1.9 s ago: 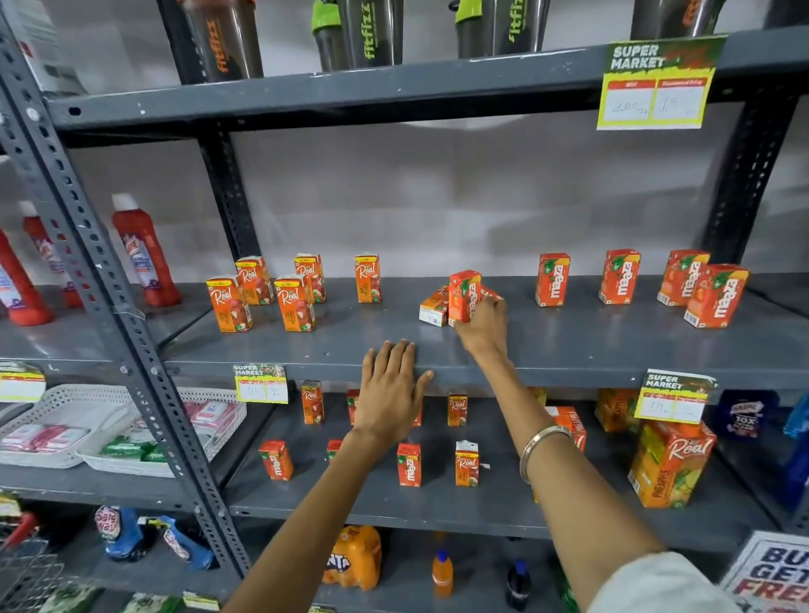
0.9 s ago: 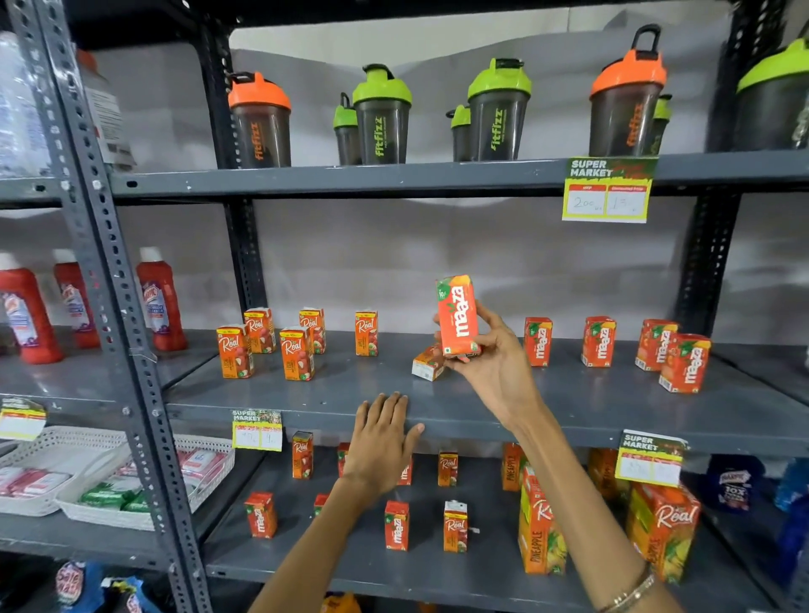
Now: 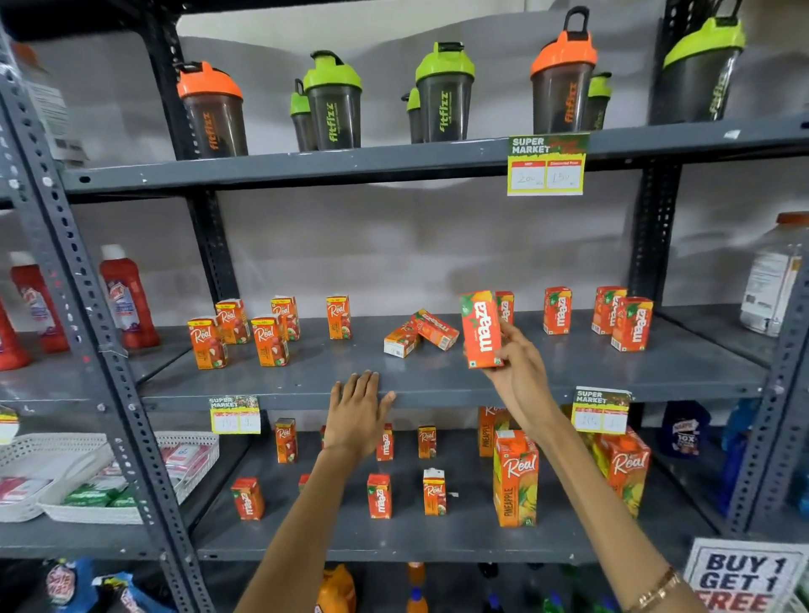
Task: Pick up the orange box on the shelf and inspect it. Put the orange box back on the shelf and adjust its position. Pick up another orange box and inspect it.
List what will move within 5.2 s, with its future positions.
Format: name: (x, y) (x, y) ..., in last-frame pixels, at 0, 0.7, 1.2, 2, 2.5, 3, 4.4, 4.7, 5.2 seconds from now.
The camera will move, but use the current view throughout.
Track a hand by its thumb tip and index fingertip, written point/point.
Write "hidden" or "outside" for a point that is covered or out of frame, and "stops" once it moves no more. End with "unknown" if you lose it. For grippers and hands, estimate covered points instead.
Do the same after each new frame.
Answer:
orange Maaza juice box: (482, 330) (570, 331) stops
orange Maaza juice box: (435, 330) (435, 330) (435, 330) (431, 325) (432, 333) (433, 313) (509, 331) stops
right hand: (492, 346)/(488, 320) (575, 346)/(573, 335) (566, 337)/(593, 313) (422, 336)/(439, 331) (442, 323)/(434, 318) (456, 324)/(459, 276) (515, 344)/(535, 318) (445, 340)/(452, 329) (381, 329)/(427, 335)

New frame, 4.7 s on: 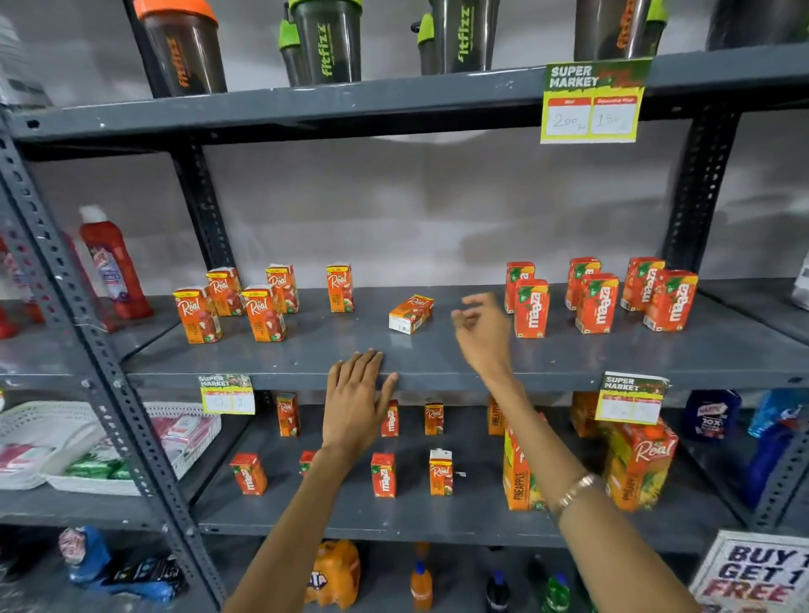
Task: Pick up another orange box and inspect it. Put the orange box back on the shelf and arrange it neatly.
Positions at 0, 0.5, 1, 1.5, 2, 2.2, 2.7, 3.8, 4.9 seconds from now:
orange Real litchi juice box: (411, 313) (405, 311) (428, 298) (471, 253) (471, 293) (404, 327) (333, 318) (326, 307) (326, 310)
left hand: (392, 375)/(379, 355) (389, 374)/(378, 357) (384, 375)/(380, 355) (386, 376)/(380, 356) (387, 375)/(382, 356) (370, 372)/(365, 357) (273, 368)/(270, 349) (272, 335)/(265, 327) (264, 339)/(263, 333)
right hand: (456, 317)/(464, 303) (385, 303)/(436, 309) (404, 306)/(433, 285) (460, 276)/(501, 196) (462, 314)/(496, 237) (402, 347)/(415, 292) (330, 338)/(341, 306) (324, 333)/(334, 312) (327, 336)/(335, 317)

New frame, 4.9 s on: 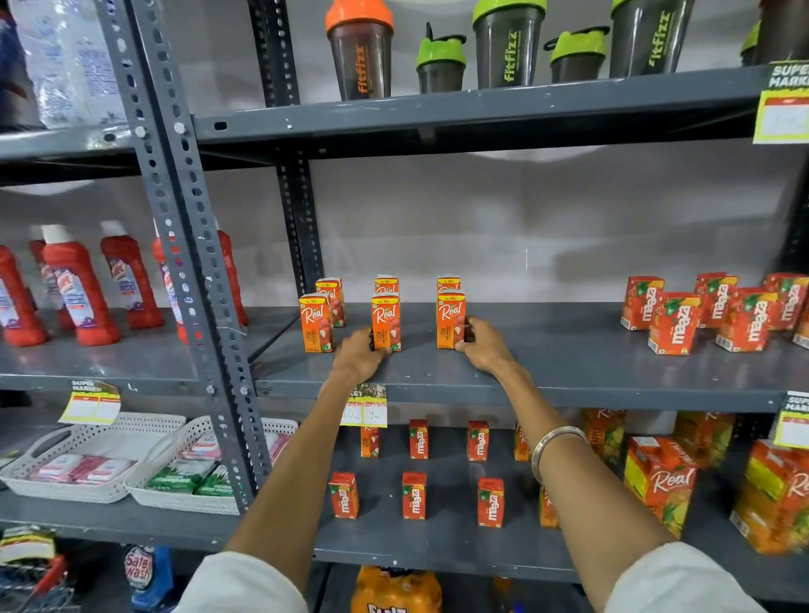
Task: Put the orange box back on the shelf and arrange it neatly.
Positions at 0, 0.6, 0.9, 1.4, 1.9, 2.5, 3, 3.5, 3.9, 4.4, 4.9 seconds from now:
left hand: (388, 349)/(381, 343) (389, 348)/(382, 342) (388, 348)/(382, 343) (384, 344)/(366, 330) (589, 350)/(573, 325) (790, 349)/(758, 323) (702, 342)/(646, 307) (689, 344)/(661, 331) (686, 345)/(662, 333) (691, 344)/(664, 334) (705, 343)/(645, 312)
right hand: (454, 347)/(456, 329) (454, 347)/(458, 329) (454, 347)/(457, 329) (452, 347)/(472, 316) (621, 350)/(625, 325) (808, 355)/(804, 330) (760, 346)/(765, 327) (752, 342)/(751, 327) (758, 345)/(758, 329) (758, 344)/(757, 326) (766, 351)/(781, 317)

